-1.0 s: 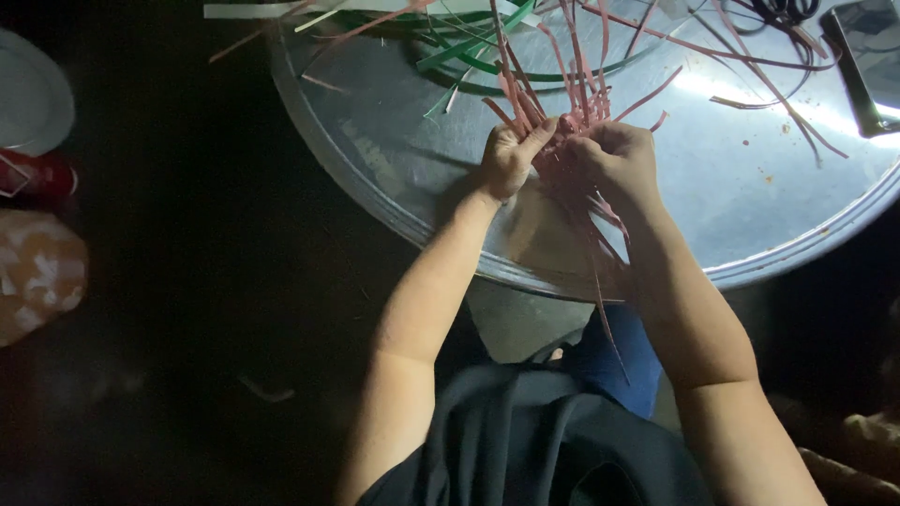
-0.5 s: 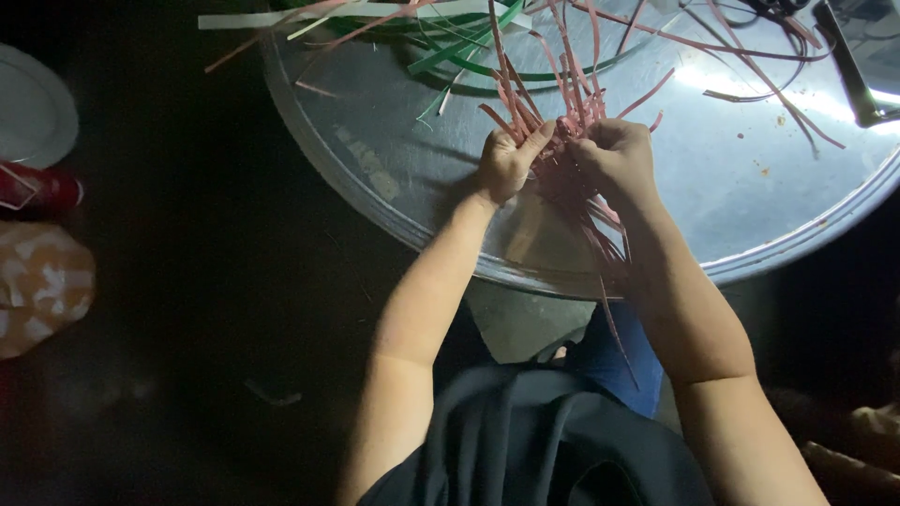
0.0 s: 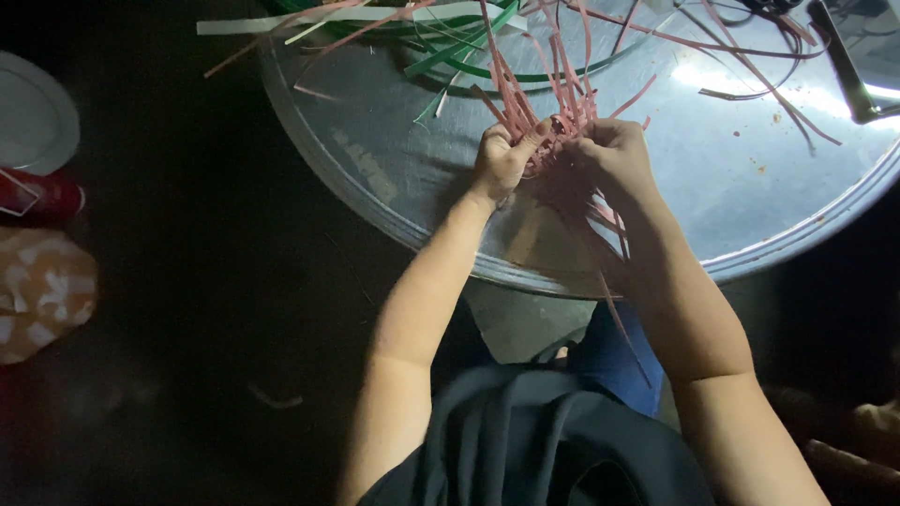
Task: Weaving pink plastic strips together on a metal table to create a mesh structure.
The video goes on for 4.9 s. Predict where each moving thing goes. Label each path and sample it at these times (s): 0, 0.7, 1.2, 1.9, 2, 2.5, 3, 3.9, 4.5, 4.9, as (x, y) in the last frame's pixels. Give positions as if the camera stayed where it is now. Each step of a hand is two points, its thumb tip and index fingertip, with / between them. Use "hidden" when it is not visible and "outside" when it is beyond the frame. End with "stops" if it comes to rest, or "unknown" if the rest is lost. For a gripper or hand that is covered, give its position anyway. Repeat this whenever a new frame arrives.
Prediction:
left hand: (542, 130)/(537, 154) (541, 127)/(541, 124) (544, 123)/(539, 114) (553, 120)/(542, 117) (548, 125)/(538, 122) (548, 124)/(543, 119) stops
right hand: (576, 143)/(572, 149) (562, 138)/(567, 140) (565, 145)/(567, 141) (564, 145)/(563, 144) (564, 147)/(562, 144) (557, 147)/(560, 145) (553, 146)/(556, 144) stops

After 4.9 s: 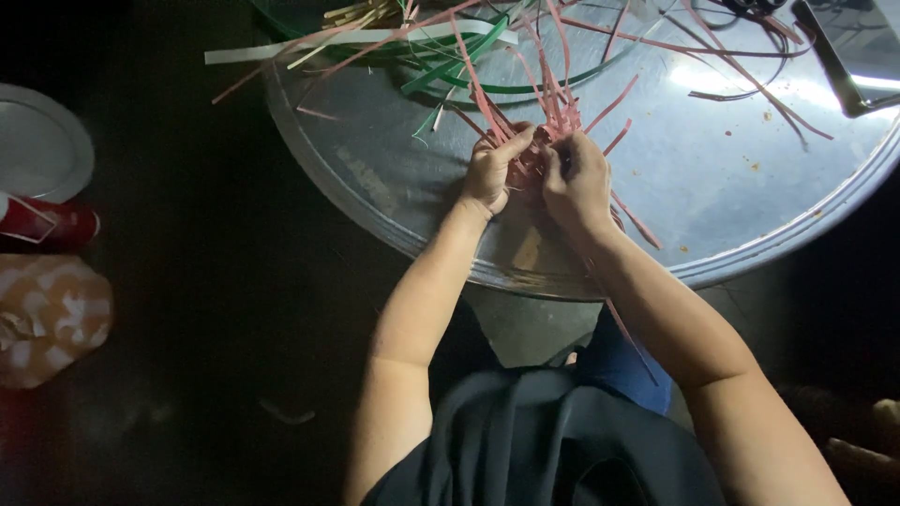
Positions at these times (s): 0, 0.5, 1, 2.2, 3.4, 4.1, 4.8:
left hand: (536, 132)/(532, 124) (535, 130)/(530, 124) (545, 133)/(538, 130) (549, 141)/(545, 140) (535, 143)/(531, 138) (536, 133)/(531, 128) (536, 132)/(539, 130)
right hand: (547, 149)/(550, 152) (553, 151)/(558, 153) (558, 156)/(561, 162) (557, 152)/(560, 159) (566, 175)/(568, 174) (561, 148)/(566, 146) (562, 162)/(565, 172)

